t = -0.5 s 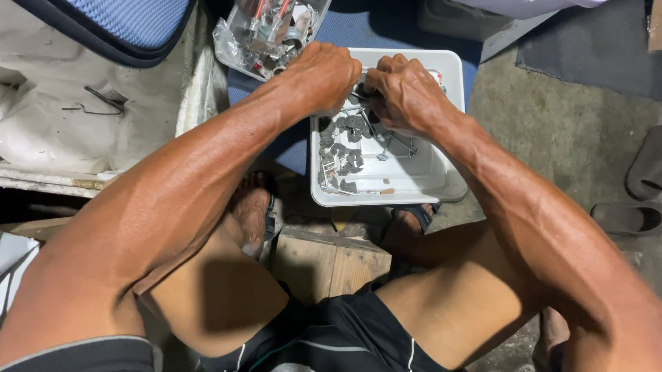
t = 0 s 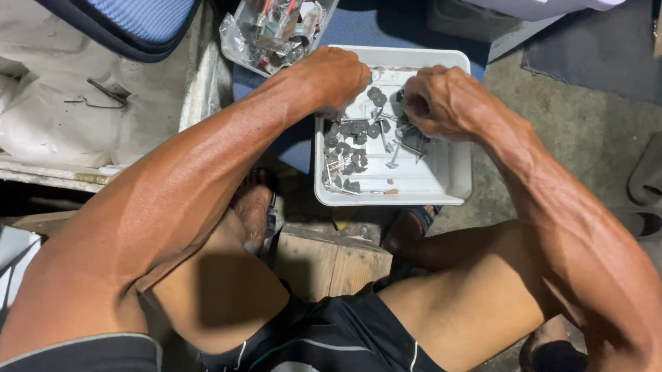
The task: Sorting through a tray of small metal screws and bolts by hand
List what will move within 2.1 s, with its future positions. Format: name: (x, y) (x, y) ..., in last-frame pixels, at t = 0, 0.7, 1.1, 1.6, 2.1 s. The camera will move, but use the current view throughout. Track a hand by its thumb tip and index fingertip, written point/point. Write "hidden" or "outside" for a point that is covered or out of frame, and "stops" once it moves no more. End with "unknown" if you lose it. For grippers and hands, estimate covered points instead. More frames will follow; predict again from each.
metal nail with dark washer: hidden (404, 76) (388, 98) hidden hidden
left hand: (341, 85)/(343, 99) (337, 125)/(343, 110) (345, 121)/(344, 119) (347, 97)/(350, 108) (350, 115)/(353, 119)
right hand: (421, 110)/(419, 111) (406, 86)/(406, 71) (392, 104)/(389, 93) (424, 143)/(412, 123) (443, 97)/(441, 94)

